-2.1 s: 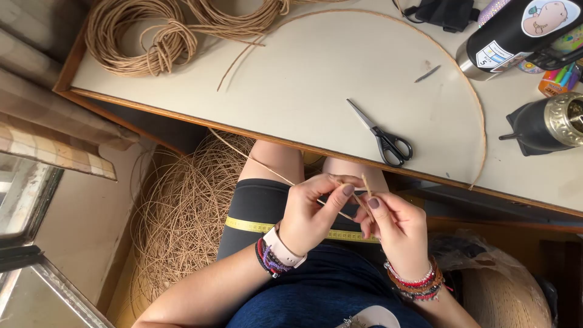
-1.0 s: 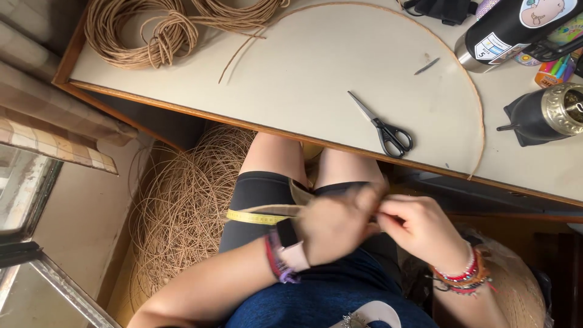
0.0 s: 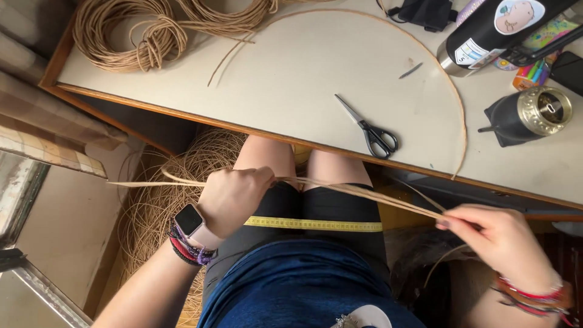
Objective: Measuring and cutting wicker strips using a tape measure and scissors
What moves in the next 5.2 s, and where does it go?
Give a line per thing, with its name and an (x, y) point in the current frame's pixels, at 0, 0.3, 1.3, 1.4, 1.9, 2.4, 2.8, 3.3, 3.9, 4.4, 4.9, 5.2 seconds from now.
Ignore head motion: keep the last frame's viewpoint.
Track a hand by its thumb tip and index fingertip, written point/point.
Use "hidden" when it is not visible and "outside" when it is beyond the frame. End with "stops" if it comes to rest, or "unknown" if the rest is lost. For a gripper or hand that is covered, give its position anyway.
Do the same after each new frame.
bunch of long wicker strips: (328, 187) (349, 209) (337, 200) (361, 226) (349, 209) (329, 189) (331, 175) (342, 189) (347, 194) (338, 188) (280, 203) (335, 171)
left hand: (280, 182)/(267, 181) (336, 202)/(316, 211) (328, 226)/(325, 175) (360, 236)/(360, 200) (343, 226)/(324, 183) (281, 190)/(284, 182) (277, 150)/(274, 152) (298, 191)/(303, 194) (314, 193)/(309, 194) (270, 179)/(265, 181) (356, 218)/(348, 204) (245, 172)/(245, 173)
right hand: (445, 223)/(436, 226) (391, 219)/(387, 218) (397, 219)/(395, 219) (369, 222)/(372, 225) (384, 218)/(384, 220) (409, 213)/(404, 211) (427, 207)/(418, 209) (414, 211)/(407, 208) (410, 213)/(405, 213) (425, 214)/(417, 217) (363, 210)/(364, 211) (440, 203)/(433, 202)

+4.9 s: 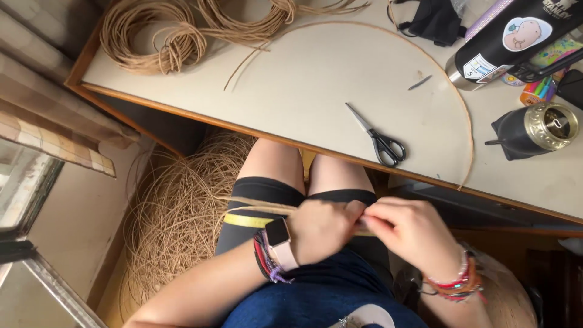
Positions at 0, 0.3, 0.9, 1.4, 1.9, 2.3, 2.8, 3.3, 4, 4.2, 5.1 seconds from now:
black-handled scissors: (376, 137) (376, 137) (376, 137) (376, 137) (376, 137) (376, 137) (377, 138) (374, 173) (339, 209) (361, 191) (376, 142)
bunch of long wicker strips: (287, 210) (342, 180) (342, 185) (353, 200) (284, 212) (348, 203) (335, 188) (304, 174) (328, 203) (331, 188) (341, 156)
left hand: (362, 227)/(354, 214) (253, 178)/(253, 180) (269, 177)/(264, 184) (323, 198)/(323, 204) (371, 231)/(369, 201) (315, 208)/(313, 201) (324, 191)/(322, 194) (294, 179)/(296, 194) (323, 205)/(327, 226) (326, 192)/(334, 208) (339, 155)/(355, 153)
right hand: (369, 219)/(370, 221) (446, 215)/(439, 214) (437, 212)/(429, 211) (394, 214)/(388, 213) (372, 222)/(378, 225) (405, 219)/(400, 220) (392, 161)/(394, 142) (374, 197)/(370, 183) (341, 235)/(335, 234) (364, 216)/(359, 201) (348, 179)/(335, 174)

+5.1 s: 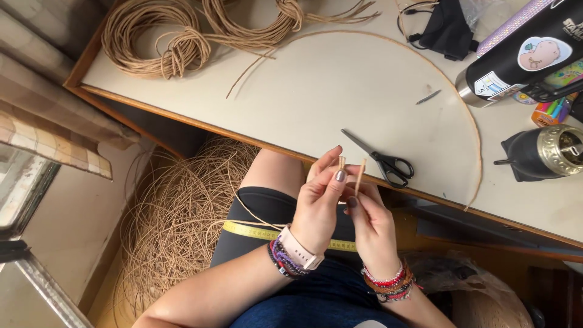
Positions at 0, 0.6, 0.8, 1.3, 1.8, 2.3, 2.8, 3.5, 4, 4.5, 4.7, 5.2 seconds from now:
bunch of long wicker strips: (344, 173) (324, 176) (330, 187) (358, 221) (287, 231) (353, 222) (351, 194) (356, 202) (355, 201) (357, 199) (356, 211) (360, 196)
left hand: (343, 173)/(359, 171) (246, 124)/(253, 122) (244, 133)/(237, 118) (310, 215)/(314, 222) (365, 257)/(351, 237) (328, 223)/(317, 201) (265, 191)/(259, 191) (297, 200)/(283, 189) (270, 186)/(262, 191) (269, 190)/(266, 201) (291, 196)/(276, 184) (261, 182)/(255, 187)
right hand: (351, 197)/(338, 190) (406, 221)/(397, 227) (420, 228)/(424, 248) (417, 246)/(415, 253) (378, 245)/(389, 251) (406, 240)/(403, 239) (451, 239)/(448, 246) (430, 239)/(429, 243) (444, 233)/(446, 243) (450, 239)/(445, 241) (427, 240)/(428, 244) (461, 234)/(464, 249)

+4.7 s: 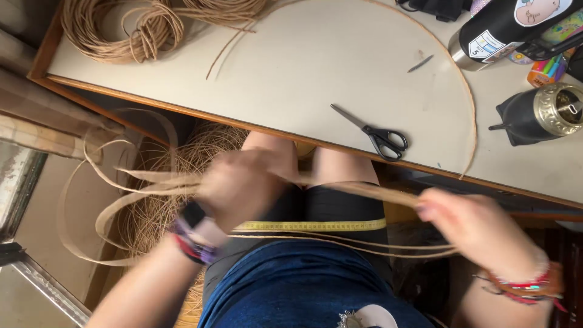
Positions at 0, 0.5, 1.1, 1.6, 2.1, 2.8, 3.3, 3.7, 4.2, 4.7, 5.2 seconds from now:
bunch of long wicker strips: (351, 189) (354, 173) (357, 180) (359, 190) (271, 208) (339, 180) (332, 183) (319, 166) (325, 196) (342, 191) (267, 216)
left hand: (283, 178)/(267, 167) (251, 166)/(246, 172) (265, 172)/(259, 178) (298, 188)/(289, 191) (353, 226)/(351, 189) (313, 214)/(292, 206) (272, 171)/(262, 180) (227, 164)/(215, 163) (218, 169)/(201, 180) (307, 200)/(307, 197) (348, 226)/(337, 202)
right hand: (425, 212)/(425, 216) (458, 203)/(462, 218) (458, 210)/(461, 223) (435, 207)/(434, 217) (367, 211)/(373, 217) (406, 182)/(406, 193) (403, 196)/(401, 204) (424, 192)/(431, 201) (444, 220)/(433, 234) (409, 213)/(404, 212) (351, 216)/(358, 219)

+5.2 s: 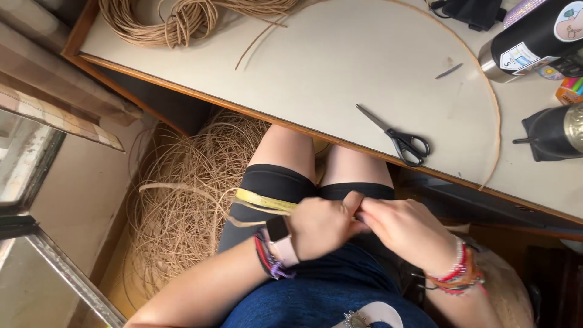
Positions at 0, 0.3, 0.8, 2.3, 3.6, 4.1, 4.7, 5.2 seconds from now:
black-handled scissors: (395, 137) (395, 137) (395, 137) (390, 193) (406, 125) stops
bunch of long wicker strips: (282, 210) (349, 189) (368, 188) (342, 179) (358, 171) (367, 181) (369, 174) (332, 164)
left hand: (363, 226)/(354, 202) (291, 187)/(281, 188) (354, 197)/(350, 203) (333, 189)/(332, 208) (360, 180)/(368, 194) (368, 193)/(372, 210) (371, 183)/(376, 201) (280, 111)/(287, 118)
right hand: (367, 216)/(373, 220) (424, 211)/(425, 218) (416, 169)/(406, 154) (383, 212)/(375, 206) (383, 174)/(391, 139) (374, 179)/(378, 150) (380, 175)/(377, 148) (396, 209)/(386, 206)

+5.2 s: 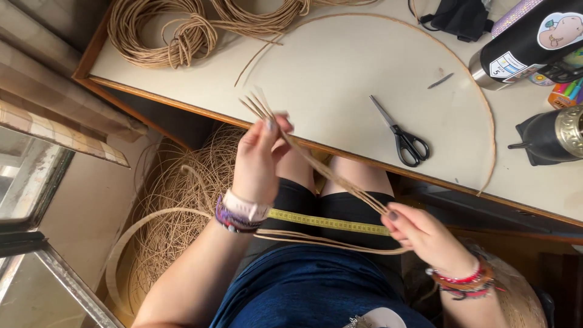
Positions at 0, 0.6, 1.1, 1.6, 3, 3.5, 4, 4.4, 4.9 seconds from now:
bunch of long wicker strips: (328, 173) (358, 192) (367, 212) (290, 218) (364, 198) (286, 220) (293, 206) (360, 180) (361, 184)
left hand: (275, 124)/(282, 130) (308, 157)/(301, 160) (336, 198)/(336, 200) (372, 236)/(365, 211) (315, 191)/(299, 209) (371, 224)/(350, 209) (369, 226)/(353, 202) (259, 170)/(256, 170) (276, 182)/(282, 180)
right hand: (393, 216)/(383, 213) (430, 231)/(439, 238) (411, 233)/(418, 240) (384, 231)/(394, 237) (427, 223)/(434, 231) (382, 222)/(388, 229) (389, 227)/(398, 230) (470, 223)/(478, 233) (458, 222)/(456, 215)

